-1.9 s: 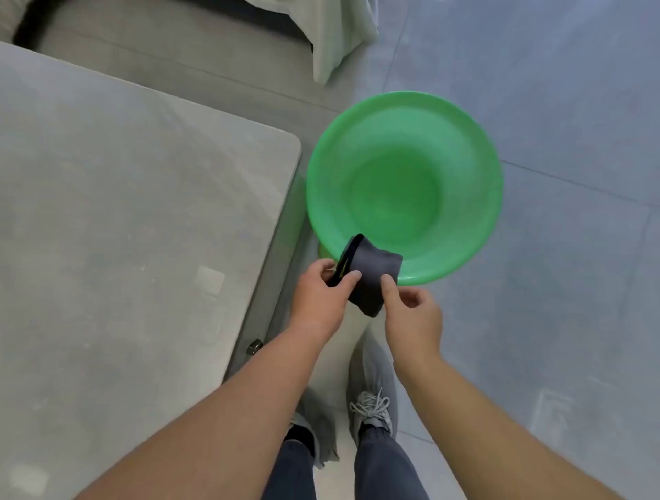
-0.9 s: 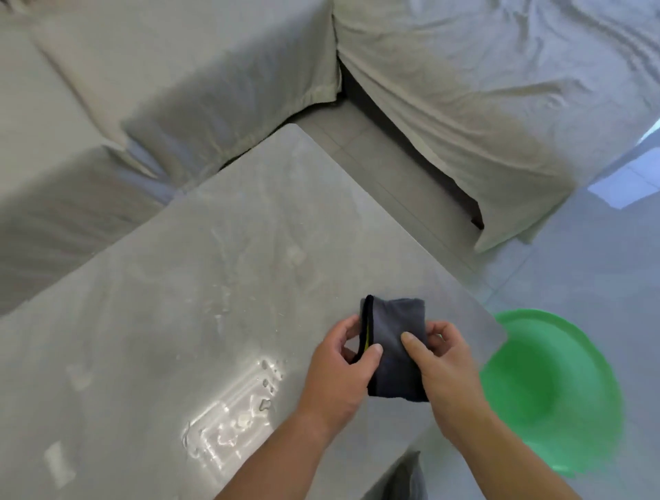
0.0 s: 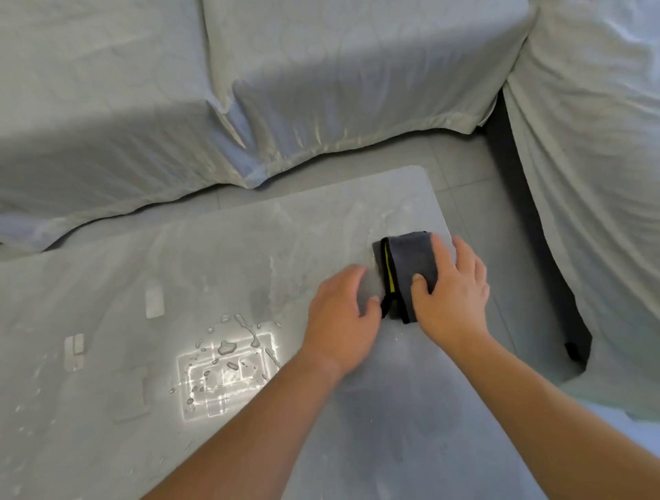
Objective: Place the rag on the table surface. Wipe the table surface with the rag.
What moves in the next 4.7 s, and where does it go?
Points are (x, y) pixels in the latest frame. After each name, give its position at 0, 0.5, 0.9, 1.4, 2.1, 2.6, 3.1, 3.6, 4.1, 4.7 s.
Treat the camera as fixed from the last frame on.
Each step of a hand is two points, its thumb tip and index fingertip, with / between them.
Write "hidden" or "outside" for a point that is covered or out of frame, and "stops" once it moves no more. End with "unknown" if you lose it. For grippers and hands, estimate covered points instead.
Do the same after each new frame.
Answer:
dark gray folded rag: (410, 274) (407, 212) (369, 216) (373, 186) (383, 233) (415, 231) (344, 242) (350, 286) (390, 346) (435, 251)
left hand: (376, 294)/(367, 261) (350, 323)/(312, 281) (351, 324)/(311, 284) (362, 333)/(313, 284) (358, 329)/(313, 285) (369, 351)/(312, 282) (365, 371)/(305, 303) (374, 404)/(313, 321) (370, 403)/(322, 322) (371, 389)/(325, 327)
right hand: (420, 276)/(433, 237) (392, 231)/(407, 191) (373, 237)/(363, 205) (368, 205)/(363, 174) (388, 254)/(374, 227) (408, 251)/(405, 218) (338, 262)/(332, 231) (353, 309)/(337, 279) (398, 380)/(377, 345) (421, 267)/(428, 235)

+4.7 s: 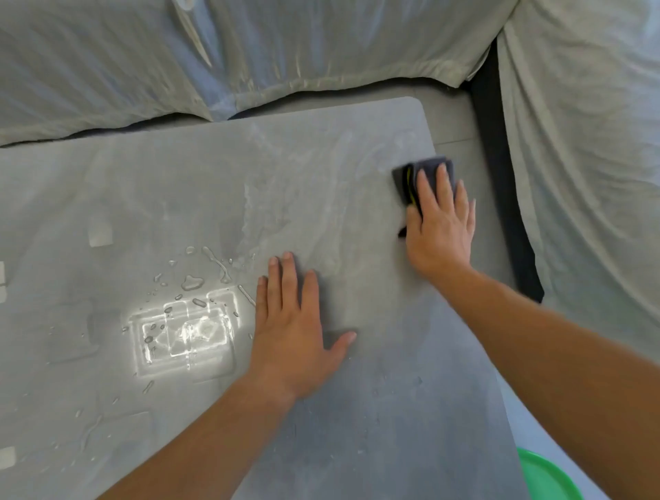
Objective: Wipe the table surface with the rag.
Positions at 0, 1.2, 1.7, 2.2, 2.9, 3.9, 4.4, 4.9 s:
dark gray folded rag: (427, 190) (342, 359) (388, 402) (435, 398) (475, 412) (379, 431) (312, 474) (287, 453)
left hand: (355, 325)/(307, 264) (316, 449)/(279, 366) (350, 494)/(326, 403) outside/(366, 420) outside/(344, 436) outside/(245, 469) outside/(211, 480) outside/(204, 478)
right hand: (411, 205)/(421, 173) (343, 393)/(327, 353) (390, 437)/(374, 394) (430, 426)/(423, 380) (471, 445)/(467, 399) (363, 458)/(373, 414) outside/(306, 463) (279, 487)/(281, 437)

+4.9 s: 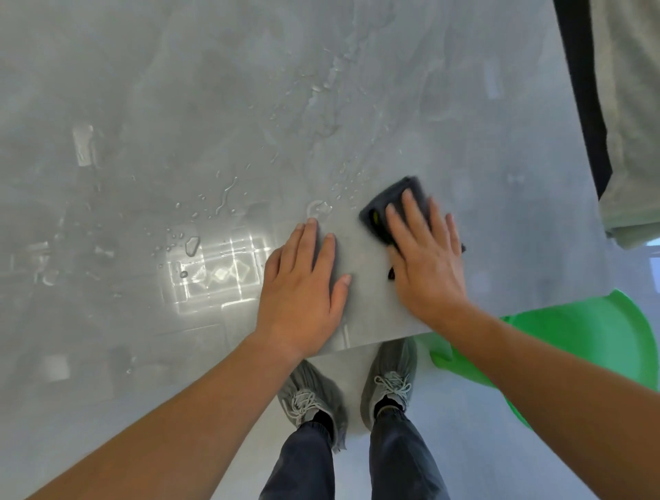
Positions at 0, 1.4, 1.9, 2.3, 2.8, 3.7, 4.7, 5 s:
dark gray folded rag: (400, 216) (363, 134) (371, 95) (359, 72) (346, 35) outside (327, 23) (333, 40)
left hand: (344, 273)/(326, 236) (305, 191)/(297, 185) (293, 109)/(275, 83) (289, 59)/(270, 26) (272, 40)/(256, 19) (266, 47)/(245, 18) (264, 101)/(239, 69) (263, 102)/(239, 67)
right hand: (393, 245)/(393, 206) (363, 160)/(354, 124) (372, 121)/(365, 89) (359, 102)/(351, 68) (347, 63)/(336, 32) outside (324, 55)/(323, 14) (338, 67)/(329, 34)

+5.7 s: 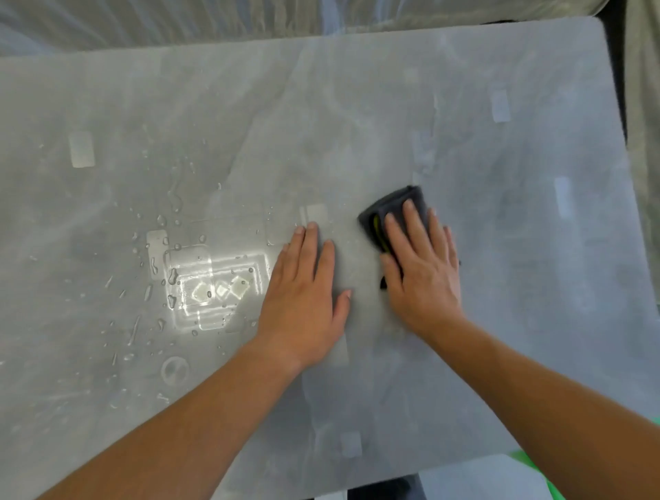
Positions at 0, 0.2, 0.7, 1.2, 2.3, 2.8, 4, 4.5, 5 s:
dark gray folded rag: (400, 225) (394, 248) (421, 235) (418, 288) (340, 432) (334, 381) (361, 247) (362, 195) (350, 168)
left hand: (348, 286)/(326, 237) (348, 288)/(327, 237) (353, 303)/(330, 251) (351, 390)/(324, 333) (289, 390)/(279, 346) (283, 390)/(283, 344) (287, 354)/(258, 283) (296, 290)/(258, 220) (295, 284)/(257, 223)
right hand: (387, 254)/(392, 217) (389, 280)/(395, 241) (409, 257)/(413, 217) (409, 317)/(408, 277) (343, 469)/(328, 431) (335, 411)/(323, 372) (354, 271)/(352, 231) (352, 219)/(352, 178) (342, 195)/(338, 155)

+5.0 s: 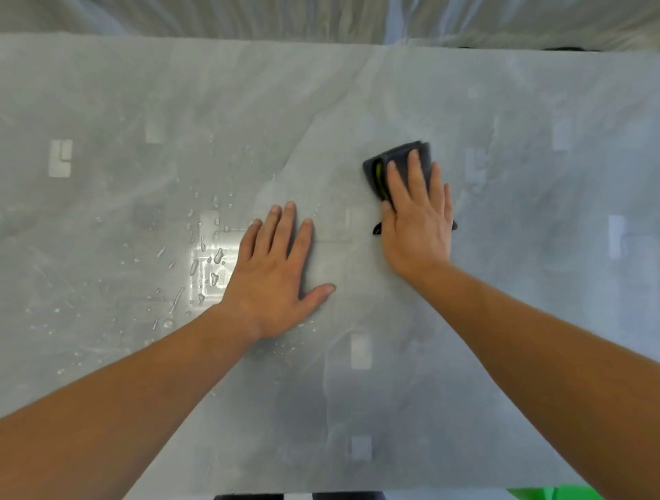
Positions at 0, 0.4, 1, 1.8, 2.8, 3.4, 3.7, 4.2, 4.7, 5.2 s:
dark gray folded rag: (402, 177) (411, 121) (337, 82) (271, 100) (313, 164) (332, 200) (320, 239) (331, 264) (340, 316) (314, 398)
left hand: (332, 282)/(304, 218) (322, 199)/(302, 140) (311, 167)/(290, 112) (245, 168)/(234, 123) (243, 237)/(235, 192) (250, 313)/(236, 268) (251, 329)/(237, 277) (241, 335)/(232, 282) (216, 427)/(211, 365) (186, 463)/(184, 403)
right hand: (389, 203)/(392, 163) (405, 146)/(406, 104) (337, 109)/(329, 69) (276, 131)/(264, 97) (318, 193)/(308, 157) (325, 229)/(328, 189) (325, 267)/(314, 229) (333, 294)/(329, 255) (328, 342)/(341, 302) (298, 426)/(312, 384)

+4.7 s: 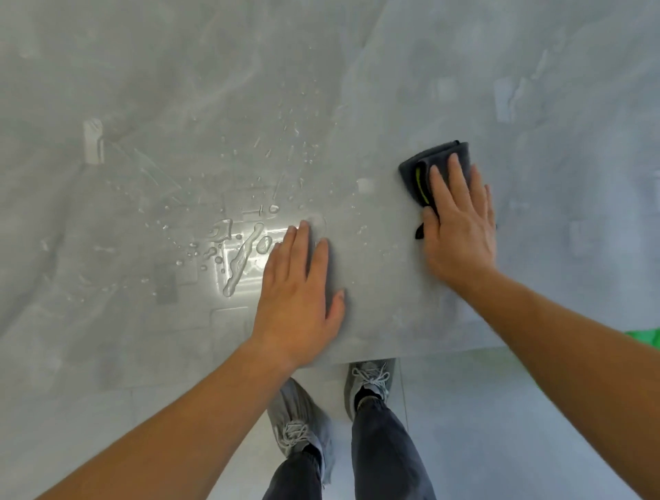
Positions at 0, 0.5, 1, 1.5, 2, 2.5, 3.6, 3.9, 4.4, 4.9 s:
dark gray folded rag: (440, 178) (424, 260) (371, 285) (348, 238) (315, 240) (315, 208) (340, 40) (315, 75) (286, 22) outside
left hand: (340, 288)/(321, 240) (314, 328)/(300, 280) (283, 315)/(269, 273) (273, 297)/(258, 247) (275, 287)/(256, 232) (261, 277)/(251, 229) (265, 130)/(237, 86) (263, 112)/(240, 79) (211, 62)/(187, 26) (206, 61)/(186, 30)
right hand: (431, 207)/(439, 166) (411, 291)/(421, 247) (362, 319)/(364, 276) (344, 271)/(342, 228) (319, 270)/(308, 231) (315, 239)/(309, 201) (342, 72)/(333, 31) (330, 109)/(309, 69) (299, 55)/(280, 18) (271, 4)/outside

